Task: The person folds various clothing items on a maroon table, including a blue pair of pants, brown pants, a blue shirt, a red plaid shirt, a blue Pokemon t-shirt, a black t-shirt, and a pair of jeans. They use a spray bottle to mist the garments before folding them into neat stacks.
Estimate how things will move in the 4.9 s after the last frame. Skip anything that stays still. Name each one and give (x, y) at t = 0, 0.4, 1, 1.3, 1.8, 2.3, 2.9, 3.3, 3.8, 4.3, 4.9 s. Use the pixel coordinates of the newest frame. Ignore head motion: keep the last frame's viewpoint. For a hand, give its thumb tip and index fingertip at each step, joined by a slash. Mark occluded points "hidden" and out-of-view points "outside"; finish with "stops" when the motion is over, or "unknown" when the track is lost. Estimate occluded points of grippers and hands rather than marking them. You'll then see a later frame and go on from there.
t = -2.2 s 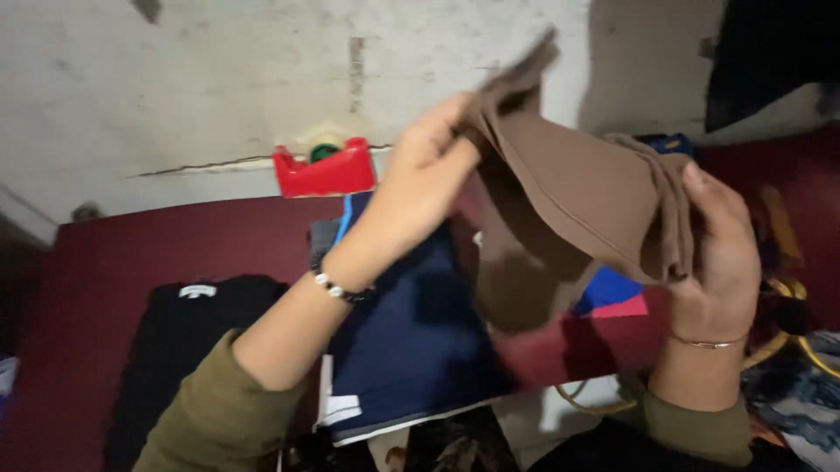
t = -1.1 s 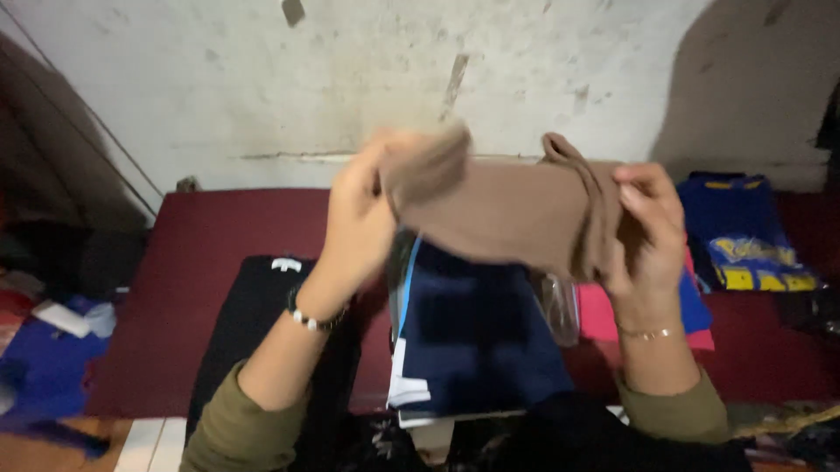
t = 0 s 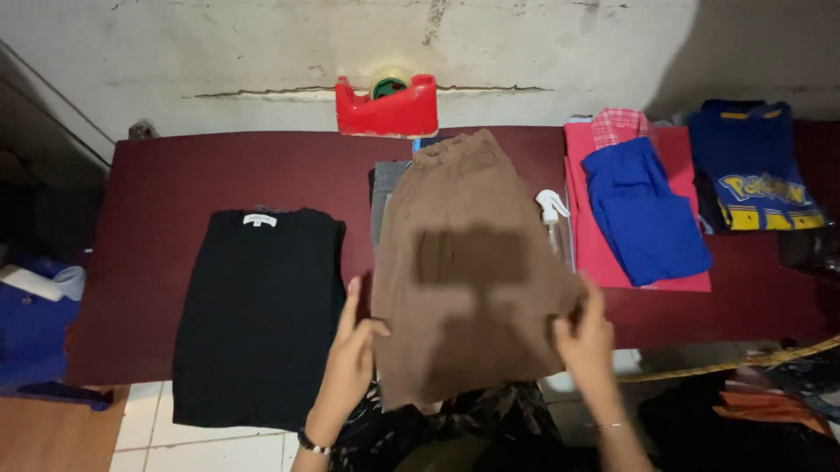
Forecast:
brown pants: (470, 275) (467, 260) (476, 259) (475, 263) (467, 265) (468, 267) (461, 265) (463, 269) (463, 246) stops
navy track pants with light blue stripe: (425, 144) (425, 144) (425, 144) (425, 144) (425, 144) (425, 144) (425, 144) (425, 144) (425, 144) (425, 144) (539, 340)
left hand: (378, 336)/(385, 335) (383, 328)/(378, 316) (388, 335)/(373, 318) (386, 340)/(368, 309) (411, 373)/(410, 342) (399, 367)/(396, 335) (382, 374)/(418, 351) (392, 386)/(417, 360) (401, 350)/(395, 353) (392, 347)/(382, 350) (507, 343)/(515, 306)
right hand: (561, 315)/(587, 272) (557, 300)/(580, 264) (564, 309)/(586, 275) (562, 317)/(581, 281) (551, 312)/(564, 268) (557, 303)/(596, 257) (577, 352)/(513, 315) (573, 372)/(521, 321) (551, 326)/(555, 309) (535, 306)/(552, 287) (579, 359)/(572, 347)

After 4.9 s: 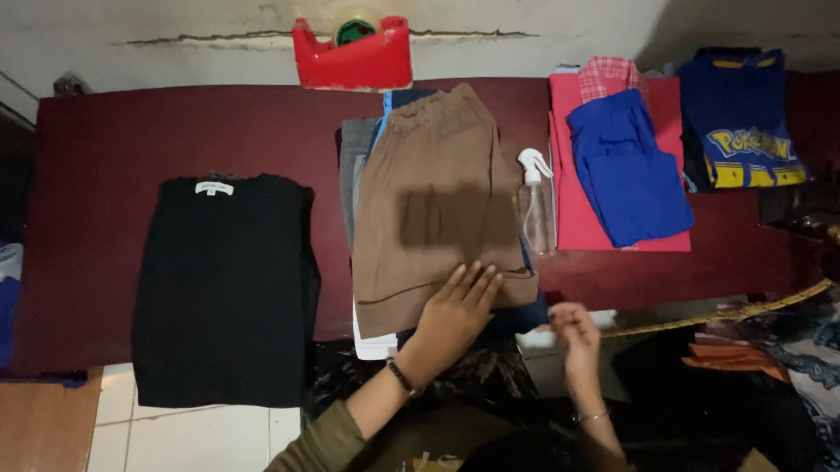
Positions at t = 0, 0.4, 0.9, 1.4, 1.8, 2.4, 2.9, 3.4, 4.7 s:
navy track pants with light blue stripe: (521, 312) (505, 304) (486, 285) (530, 298) (403, 95) (403, 95) (401, 94) (404, 99) (409, 98)
left hand: (488, 313)/(496, 275) (482, 279)/(485, 257) (464, 246)/(465, 236) (492, 284)/(500, 261) (488, 305)/(504, 270) (368, 332)/(341, 294) (378, 342)/(367, 340) (366, 317)/(351, 319) (373, 322)/(358, 334)
right hand: (561, 322)/(554, 311) (532, 343)/(543, 337) (544, 308)/(512, 291) (483, 331)/(482, 304) (527, 307)/(518, 288) (520, 300)/(511, 274) (519, 298)/(513, 273) (526, 306)/(515, 281) (545, 310)/(541, 305)

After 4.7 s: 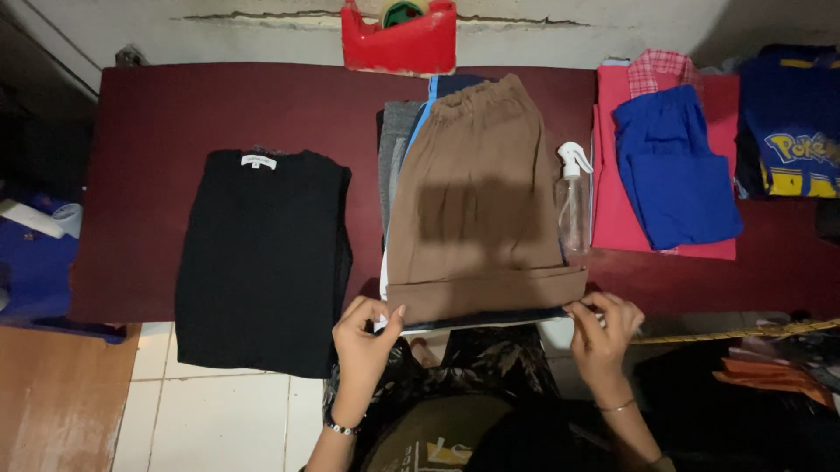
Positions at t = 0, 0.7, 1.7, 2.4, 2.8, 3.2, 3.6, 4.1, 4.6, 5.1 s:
brown pants: (478, 207) (478, 216) (478, 213) (481, 215) (479, 210) (478, 222) (471, 227) (475, 216) stops
clear spray bottle with white trigger: (574, 199) (574, 199) (574, 199) (652, 261) (535, 366) (604, 284) (617, 298) (578, 358) (569, 368) (566, 361)
left hand: (401, 308)/(385, 318) (405, 319)/(393, 323) (467, 346)/(495, 302) (557, 339)/(574, 288) (454, 334)/(457, 322) (550, 340)/(578, 315) (550, 315)/(556, 287) (494, 281)/(485, 254) stops
right hand: (575, 310)/(571, 305) (559, 314)/(576, 305) (569, 270)/(584, 255) (654, 222)/(677, 199) (503, 363)/(514, 343) (566, 253)/(577, 231) (649, 288)/(594, 246) (655, 367)/(577, 312) (640, 386)/(564, 324) (633, 348)/(580, 311)

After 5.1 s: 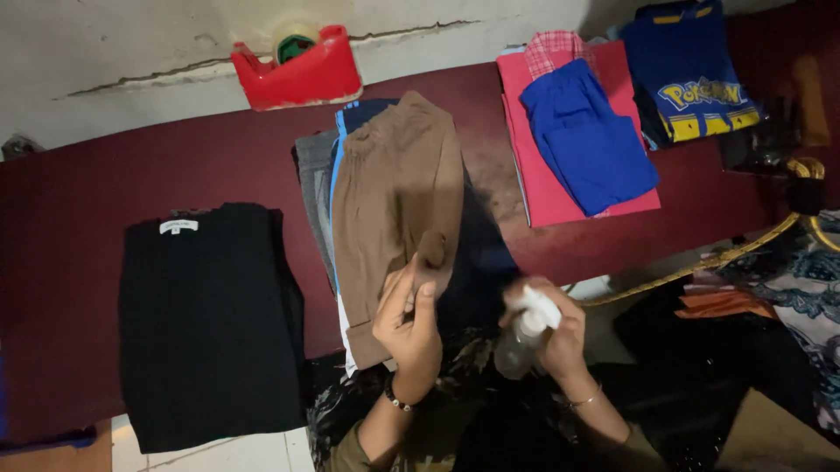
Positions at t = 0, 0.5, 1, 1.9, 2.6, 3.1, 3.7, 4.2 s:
brown pants: (396, 223) (404, 229) (413, 229) stops
clear spray bottle with white trigger: (524, 336) (545, 331) (520, 240) (448, 120) (464, 128) stops
royal blue pants: (587, 139) (587, 139) (587, 139) (587, 139) (587, 139) (583, 137) (573, 180) (579, 183)
left hand: (429, 282)/(414, 258) (464, 288)/(455, 268) (487, 330)/(489, 283) (419, 327)/(389, 275) (394, 332)/(345, 293) (392, 336)/(380, 307) (531, 227)/(540, 200) (542, 191)/(537, 164)
right hand: (568, 309)/(522, 285) (571, 297)/(574, 247) (499, 218)/(501, 201) (426, 174)/(430, 112) (563, 215)/(565, 201) (583, 208)/(591, 188) (606, 184)/(606, 168) (595, 199)/(609, 180)

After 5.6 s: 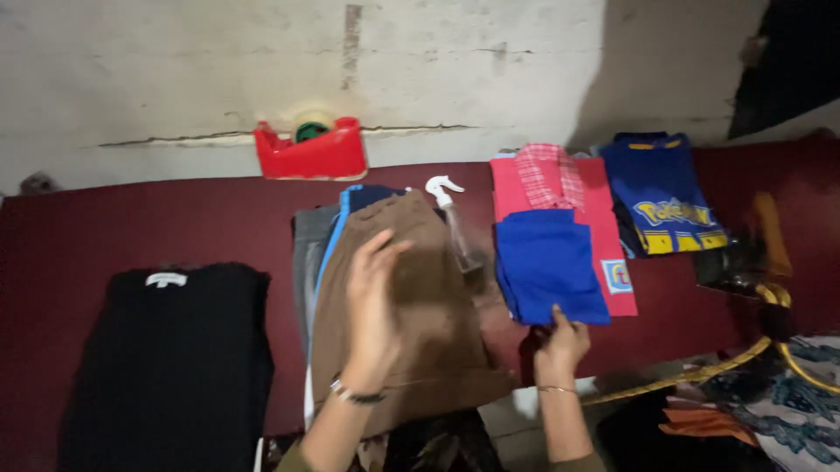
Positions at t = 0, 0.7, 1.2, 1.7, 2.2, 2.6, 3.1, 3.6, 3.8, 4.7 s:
royal blue pants: (549, 266) (581, 233) (395, 321) (400, 355) (386, 362) (390, 357) (392, 355) (394, 355) (397, 360) (404, 354)
left hand: (388, 255)/(387, 234) (328, 421)/(371, 403) (247, 355)/(331, 336) (342, 373)/(326, 351) (323, 389)/(267, 352) (374, 454)/(373, 404) (373, 406)/(383, 382) (373, 409)/(383, 386) (376, 415)/(382, 398) (327, 349)/(313, 325)
right hand: (556, 306)/(564, 313) (595, 238)/(624, 207) (474, 349)/(461, 270) (464, 357)/(452, 329) (456, 362)/(441, 337) (448, 412)/(438, 372) (460, 398)/(453, 375) (454, 396)/(429, 359) (475, 397)/(449, 360) (461, 294)/(470, 291)

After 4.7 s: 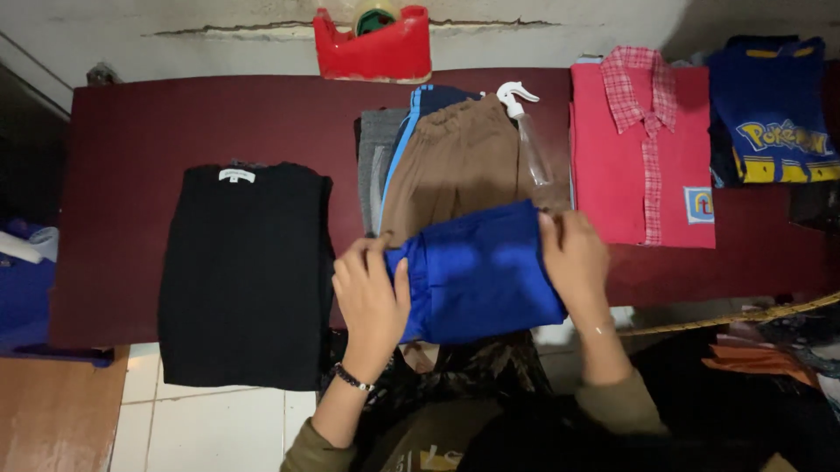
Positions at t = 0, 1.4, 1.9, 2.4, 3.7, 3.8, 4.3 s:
royal blue pants: (475, 275) (468, 277) (460, 292) (460, 291) (475, 296) stops
blue Pokemon t-shirt: (770, 115) (770, 115) (785, 134) (783, 119) (452, 176) (451, 177) (456, 183)
left hand: (406, 262)/(393, 237) (471, 324)/(447, 245) (469, 340)/(458, 273) (395, 319)/(392, 291) (391, 182)/(390, 157) (392, 182)/(392, 158) (391, 191)/(389, 164)
right hand: (546, 219)/(553, 217) (576, 242)/(582, 206) (804, 191)/(795, 190) outside (521, 162)/(507, 144) (521, 160)/(507, 148) (524, 169)/(518, 158)

